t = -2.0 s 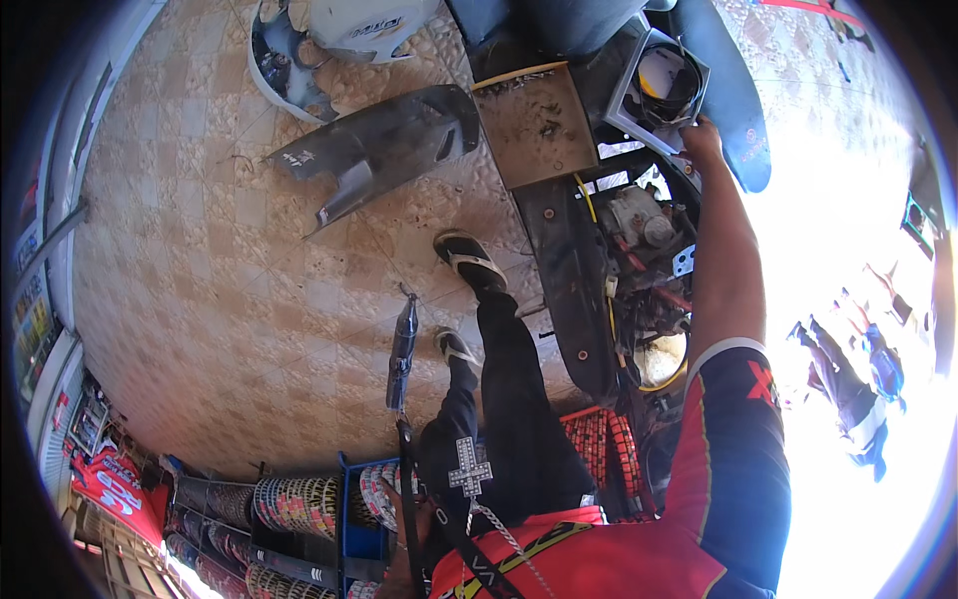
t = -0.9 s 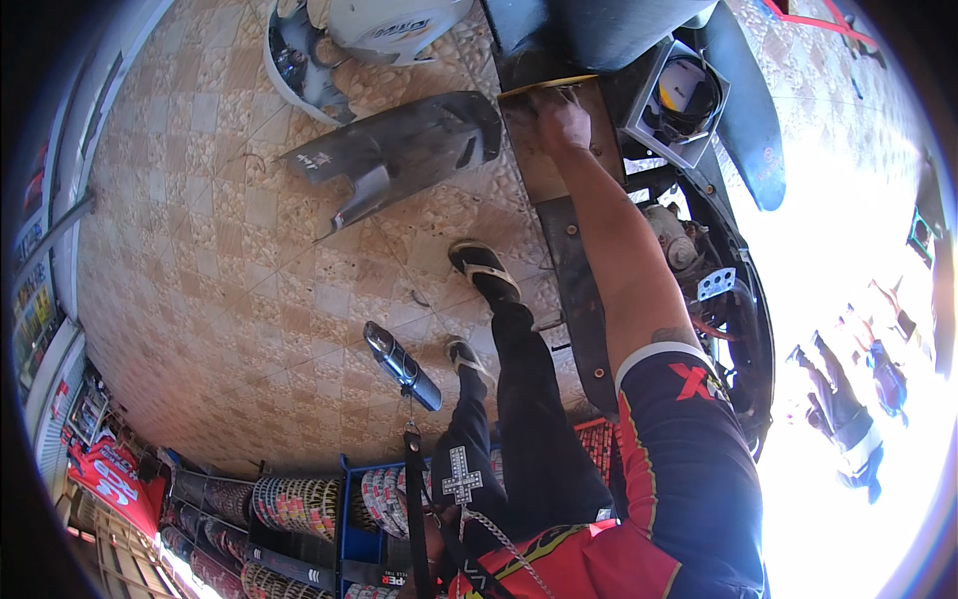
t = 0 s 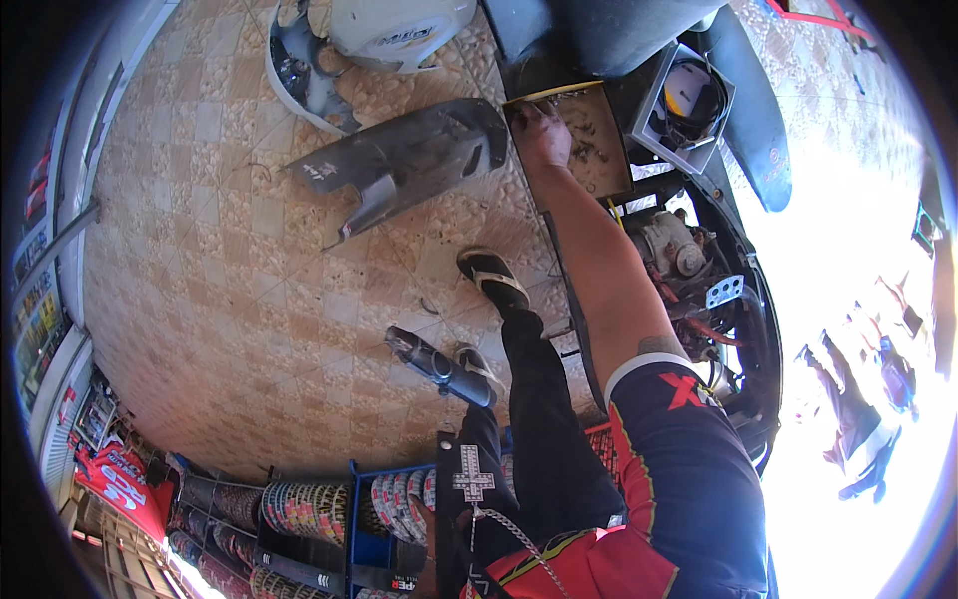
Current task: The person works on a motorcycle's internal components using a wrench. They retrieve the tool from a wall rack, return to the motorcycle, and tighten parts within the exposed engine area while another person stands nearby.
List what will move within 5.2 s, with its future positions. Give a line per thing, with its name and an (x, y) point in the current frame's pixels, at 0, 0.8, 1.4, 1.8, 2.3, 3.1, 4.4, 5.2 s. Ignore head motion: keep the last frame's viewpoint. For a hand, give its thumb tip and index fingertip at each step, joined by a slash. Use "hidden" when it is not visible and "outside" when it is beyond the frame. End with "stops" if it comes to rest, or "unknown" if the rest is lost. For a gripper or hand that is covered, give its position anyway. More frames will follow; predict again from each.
handful of small bolts: (527, 114) (551, 142) (445, 524) (480, 564) (499, 536) (541, 509) hidden hidden
left hand: (469, 514)/(446, 512) (463, 502)/(443, 495) (420, 532)/(433, 513) (468, 567)/(478, 565) (506, 548)/(508, 549) (558, 518)/(556, 518) (492, 465)/(485, 476) (474, 469)/(467, 480)
right hand: (515, 114)/(520, 106) (533, 145)/(540, 142) (451, 568)/(448, 554) outside/(495, 593) (687, 506)/(691, 494) (677, 496)/(678, 489) (671, 485)/(676, 477) (668, 487)/(681, 477)

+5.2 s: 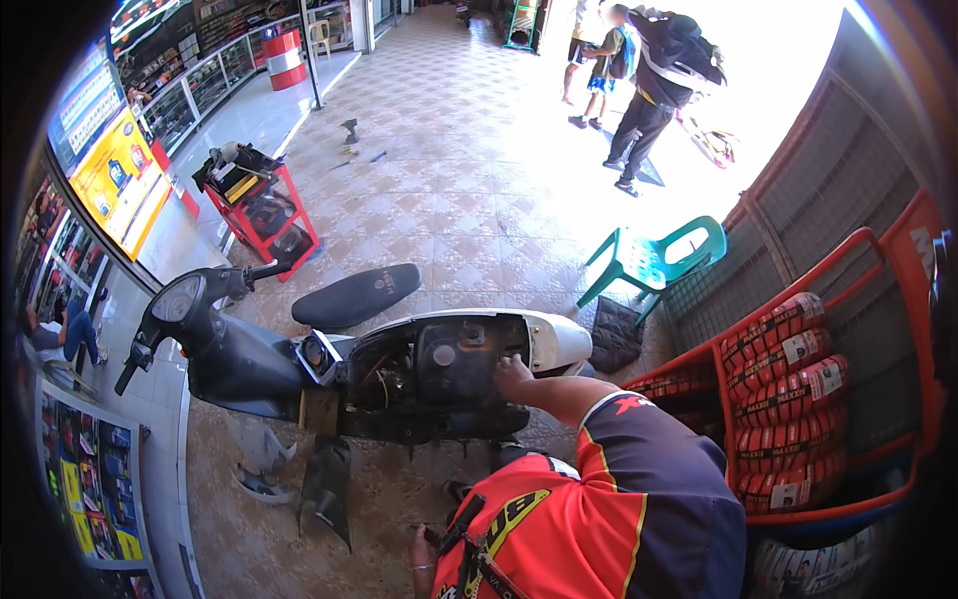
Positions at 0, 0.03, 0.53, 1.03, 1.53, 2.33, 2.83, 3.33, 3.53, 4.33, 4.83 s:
left hand: (421, 525)/(427, 534) (421, 525)/(427, 534) (418, 524)/(428, 532) (417, 524)/(426, 533) (419, 520)/(427, 530) (421, 523)/(429, 532) (425, 525)/(431, 532) (423, 498)/(427, 498) (428, 481)/(430, 478) (450, 424)/(429, 431) (439, 390)/(413, 390)
right hand: (502, 390)/(503, 377) (503, 392)/(505, 378) (503, 386)/(504, 376) (506, 389)/(507, 380) (508, 385)/(509, 376) (508, 383)/(506, 380) (501, 397)/(503, 391) (436, 511)/(424, 499) (440, 483)/(429, 480) (490, 348)/(491, 344) (484, 342)/(486, 341)

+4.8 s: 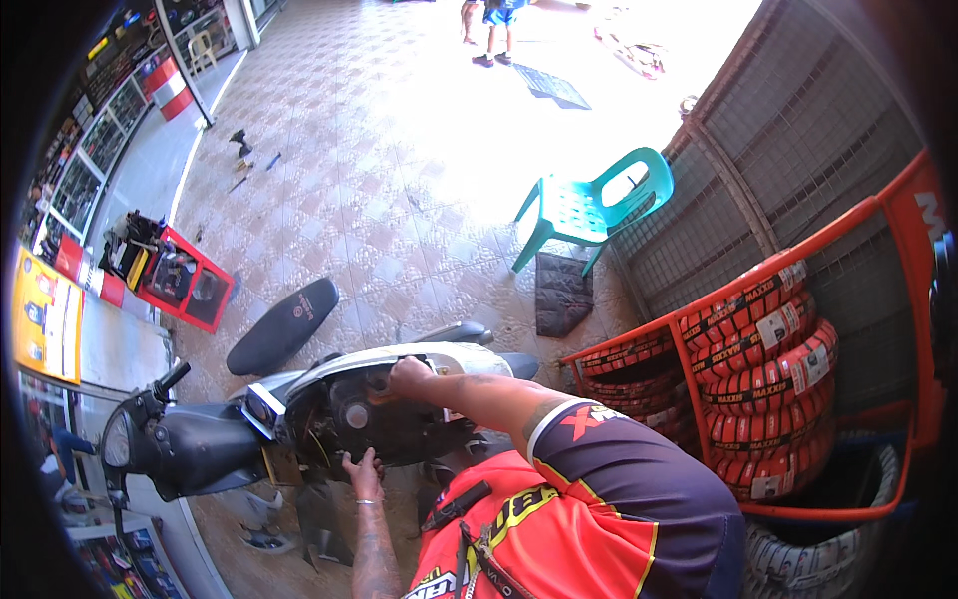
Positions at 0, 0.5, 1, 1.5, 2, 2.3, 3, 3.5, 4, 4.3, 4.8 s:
left hand: (370, 451)/(349, 451) (367, 441)/(340, 434) (375, 438)/(346, 425) (378, 440)/(349, 424) (377, 440)/(347, 424) (377, 440)/(346, 423) (380, 439)/(346, 422) (381, 438)/(345, 422) (382, 438)/(346, 423) (381, 440)/(345, 428) (383, 443)/(348, 434)
right hand: (401, 388)/(403, 384) (404, 388)/(410, 382) (407, 386)/(415, 375) (417, 371)/(421, 362) (422, 371)/(424, 359) (419, 371)/(421, 359) (422, 370)/(426, 367) (424, 367)/(429, 363) (353, 416)/(349, 386) (353, 423)/(343, 376) (357, 423)/(341, 378)

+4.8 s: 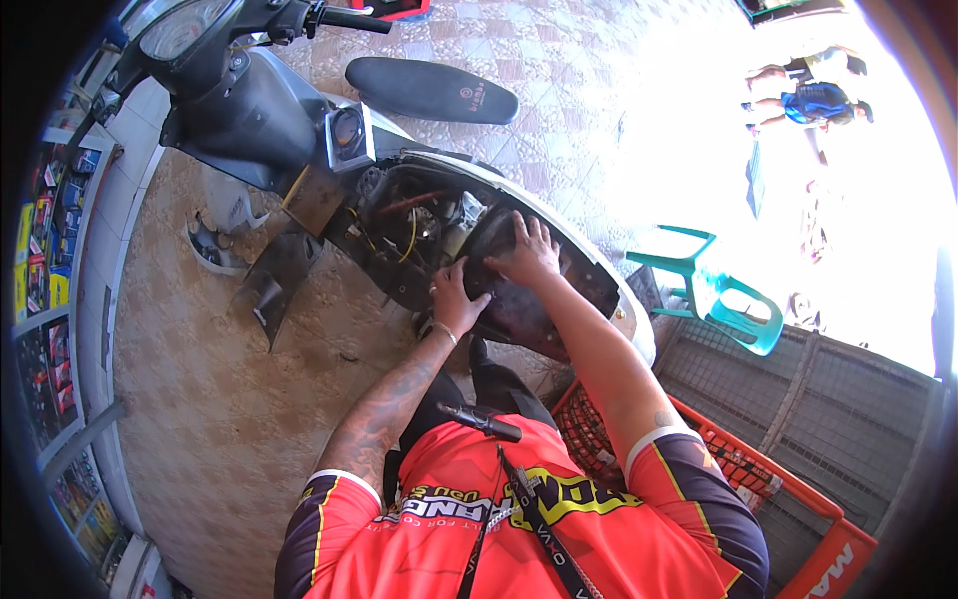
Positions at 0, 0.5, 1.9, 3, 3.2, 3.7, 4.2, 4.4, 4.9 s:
left hand: (485, 298)/(462, 258) (488, 299)/(454, 262) (487, 294)/(449, 261) (488, 295)/(453, 261) (487, 296)/(453, 263) (465, 303)/(426, 266) (423, 357)/(371, 332) (425, 384)/(372, 367) (427, 452)/(377, 444)
right hand: (491, 263)/(519, 211) (458, 269)/(458, 257) (457, 267)/(471, 258) (464, 264)/(462, 243) (534, 311)/(540, 295) (546, 339)/(554, 330) (549, 330)/(551, 323) (546, 334)/(549, 324) (560, 406)/(568, 396)

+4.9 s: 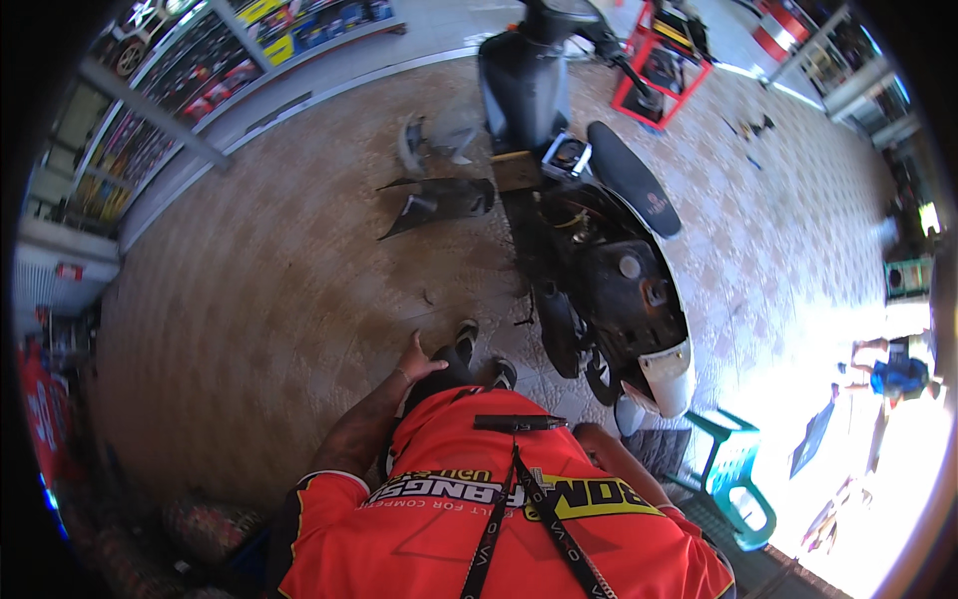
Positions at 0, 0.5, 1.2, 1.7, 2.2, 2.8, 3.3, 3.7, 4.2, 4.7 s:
left hand: (447, 366)/(414, 331) (374, 391)/(345, 380) (315, 410)/(315, 428) (237, 394)/(246, 419) (197, 407)/(211, 427) (159, 411)/(171, 430) (142, 420)/(153, 434) (132, 422)/(144, 436) (118, 425)/(128, 436) (112, 432)/(121, 442)
right hand: (567, 438)/(577, 439) (535, 317)/(542, 309) (379, 265)/(392, 258) (189, 276)/(196, 270) (207, 286)/(213, 280) (128, 352)/(131, 347) (129, 344)/(132, 337) (128, 350)/(132, 344) (89, 396)/(91, 394) (108, 370)/(111, 365)

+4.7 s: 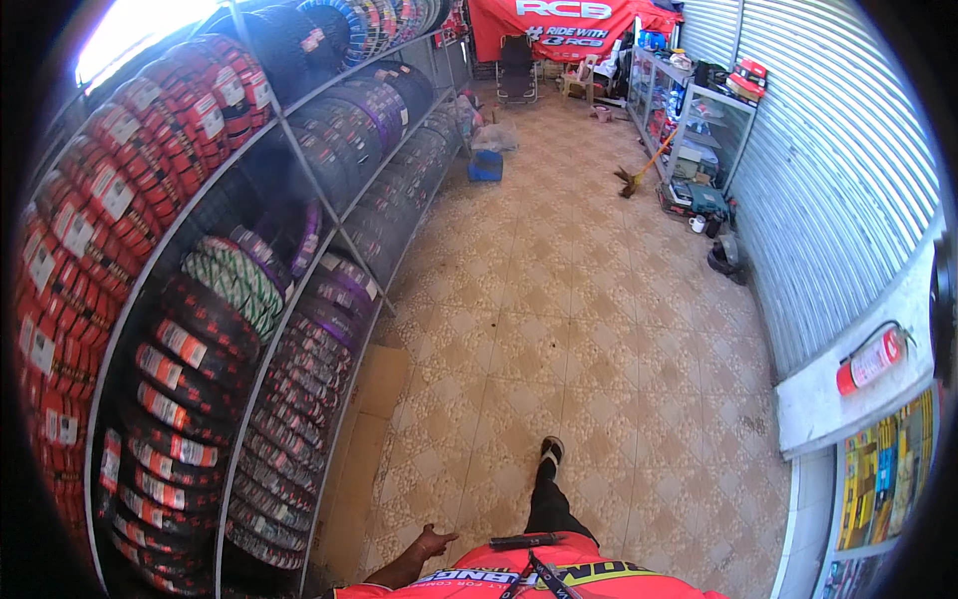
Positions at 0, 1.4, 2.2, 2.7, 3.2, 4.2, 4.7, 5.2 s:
left hand: (458, 536)/(433, 526) (504, 222)/(491, 225) (518, 148)/(505, 156) (523, 122)/(509, 124) (514, 104)/(510, 112) (498, 87)/(490, 95) (490, 82)/(484, 87) (481, 77)/(477, 80)
right hand: (622, 562)/(628, 566) (592, 190)/(596, 195) (600, 163)/(604, 170) (555, 74)/(557, 77) (575, 107)/(579, 111) (479, 37)/(478, 39) (438, 29)/(437, 30) (438, 25)/(436, 25)

